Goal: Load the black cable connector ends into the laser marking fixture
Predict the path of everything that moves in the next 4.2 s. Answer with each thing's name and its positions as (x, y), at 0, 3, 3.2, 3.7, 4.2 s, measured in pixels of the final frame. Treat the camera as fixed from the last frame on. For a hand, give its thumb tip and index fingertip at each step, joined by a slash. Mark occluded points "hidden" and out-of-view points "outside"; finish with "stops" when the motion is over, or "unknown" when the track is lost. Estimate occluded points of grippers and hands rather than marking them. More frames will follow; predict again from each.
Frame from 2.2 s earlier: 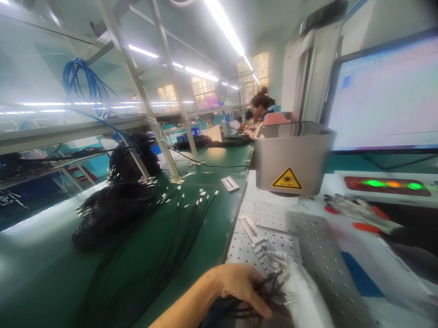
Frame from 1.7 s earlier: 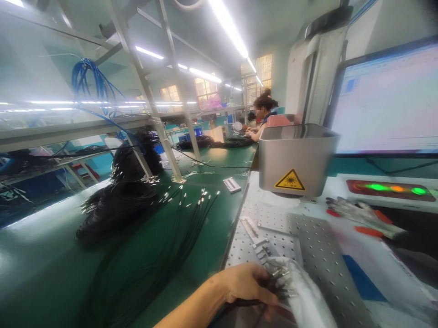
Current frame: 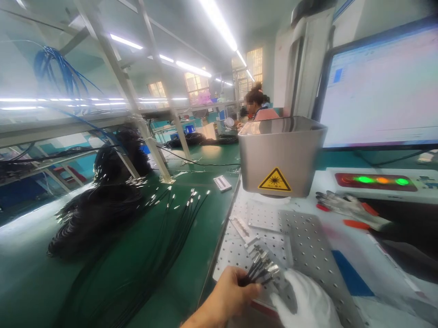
bunch of black cables with metal connectors: (252, 275) (258, 268) (259, 270) (252, 272) (255, 268)
left hand: (263, 290)/(253, 292) (259, 284)/(254, 282) (260, 286)/(255, 284) (257, 267)/(249, 276) (264, 271)/(250, 271)
right hand: (281, 290)/(285, 274) (293, 291)/(273, 276) (293, 298)/(268, 273) (295, 289)/(266, 272) (292, 291)/(264, 271)

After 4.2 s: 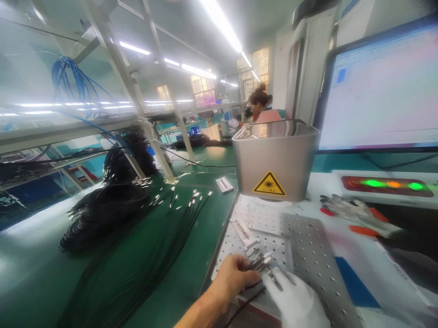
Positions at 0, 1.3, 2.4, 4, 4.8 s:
bunch of black cables with metal connectors: (253, 272) (250, 275) (251, 278) (247, 279) (247, 280)
left hand: (262, 274)/(248, 274) (256, 276)/(248, 279) (246, 262)/(243, 270) (246, 268)/(243, 274) (243, 271)/(237, 271)

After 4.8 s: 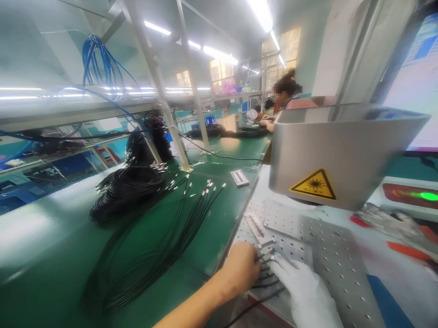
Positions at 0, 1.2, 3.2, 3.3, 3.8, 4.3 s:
bunch of black cables with metal connectors: (260, 277) (262, 276) (250, 272) (248, 271) (250, 271) (254, 278)
left hand: (256, 267)/(250, 267) (264, 267)/(261, 269) (285, 302)/(285, 279) (284, 303)/(286, 282) (266, 277)/(265, 271) (267, 278)/(270, 270)

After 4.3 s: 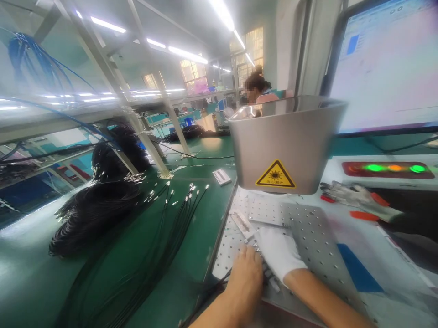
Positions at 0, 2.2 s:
small silver grooved fixture bar: (242, 225) (256, 246)
left hand: (257, 271)/(259, 262) (250, 273)/(249, 263)

